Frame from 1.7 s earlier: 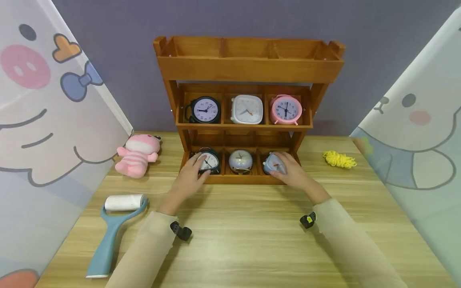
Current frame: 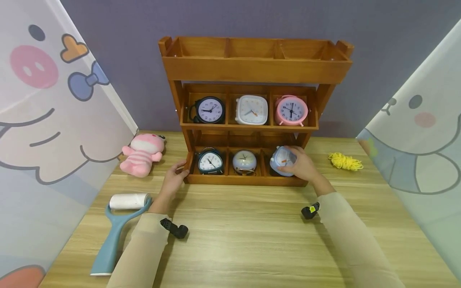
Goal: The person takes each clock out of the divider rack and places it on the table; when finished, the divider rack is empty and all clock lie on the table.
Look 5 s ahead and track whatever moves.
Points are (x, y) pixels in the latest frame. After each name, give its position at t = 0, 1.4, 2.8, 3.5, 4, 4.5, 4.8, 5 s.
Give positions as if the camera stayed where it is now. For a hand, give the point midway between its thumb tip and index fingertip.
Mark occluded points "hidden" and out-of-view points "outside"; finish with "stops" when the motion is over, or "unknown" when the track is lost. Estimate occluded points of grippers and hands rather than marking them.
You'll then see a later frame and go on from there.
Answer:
light blue square clock: (283, 161) (318, 160) (314, 158) stops
right hand: (283, 159) (320, 155) (318, 153) (322, 152) (299, 161) (269, 163) (254, 162) (247, 161)

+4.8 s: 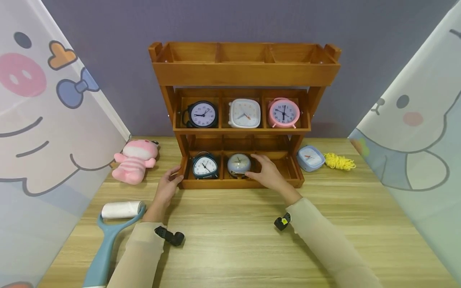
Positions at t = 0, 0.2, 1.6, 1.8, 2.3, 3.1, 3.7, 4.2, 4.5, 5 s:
round grey-blue clock with gold stand: (239, 166) (239, 165) (237, 165) (237, 165) (237, 166) (254, 161) (292, 167) (326, 178) (321, 180) (320, 180)
right hand: (248, 165) (242, 164) (235, 166) (235, 167) (235, 167) (253, 160) (295, 166) (330, 178) (326, 180) (320, 176)

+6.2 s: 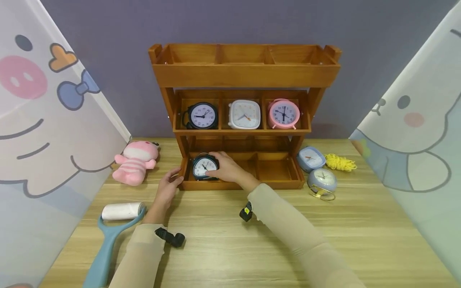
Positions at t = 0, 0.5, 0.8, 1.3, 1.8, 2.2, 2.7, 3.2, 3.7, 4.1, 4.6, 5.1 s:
dark teal alarm clock: (205, 166) (202, 167) (203, 167) (204, 167) (204, 164) (212, 163) (242, 169) (279, 184) (302, 197) (304, 201) stops
right hand: (205, 164) (196, 167) (198, 168) (199, 168) (200, 165) (208, 164) (239, 169) (278, 183) (303, 197) (306, 204) stops

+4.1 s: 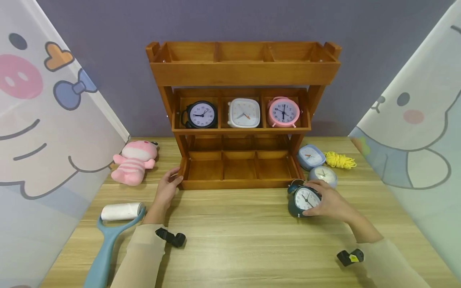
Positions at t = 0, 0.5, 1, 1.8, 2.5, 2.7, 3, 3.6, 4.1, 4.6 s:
dark teal alarm clock: (305, 200) (306, 202) (306, 202) (309, 209) stops
pink alarm clock: (284, 112) (284, 112) (284, 112) (284, 112) (283, 112) (283, 112) (283, 112) (286, 108) (287, 127) (286, 161)
right hand: (307, 202) (308, 205) (307, 204) (298, 144) (285, 111) (284, 110) (283, 110) (288, 105) (291, 123) (287, 162)

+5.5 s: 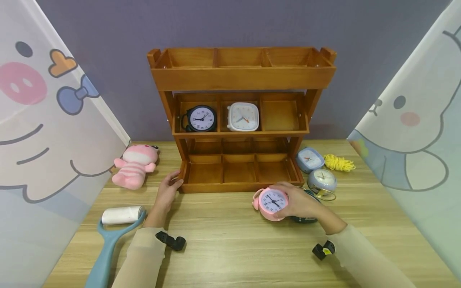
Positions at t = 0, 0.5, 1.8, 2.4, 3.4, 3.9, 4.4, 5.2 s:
white square clock: (243, 117) (243, 117) (243, 117) (243, 117) (238, 115) (235, 115) (237, 118) (234, 116)
right hand: (271, 206) (273, 208) (260, 141) (245, 122) (236, 115) (234, 115) (244, 109) (233, 114)

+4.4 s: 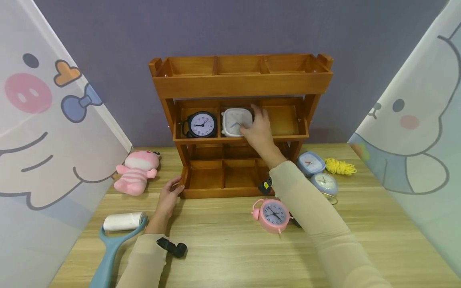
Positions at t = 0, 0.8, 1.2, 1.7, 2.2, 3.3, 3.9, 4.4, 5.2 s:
white square clock: (237, 122) (234, 121) (234, 121) (235, 117) (241, 132) (236, 208) (233, 213) stops
right hand: (244, 114) (233, 119) (234, 119) (235, 116) (241, 130) (234, 210) (231, 216) stops

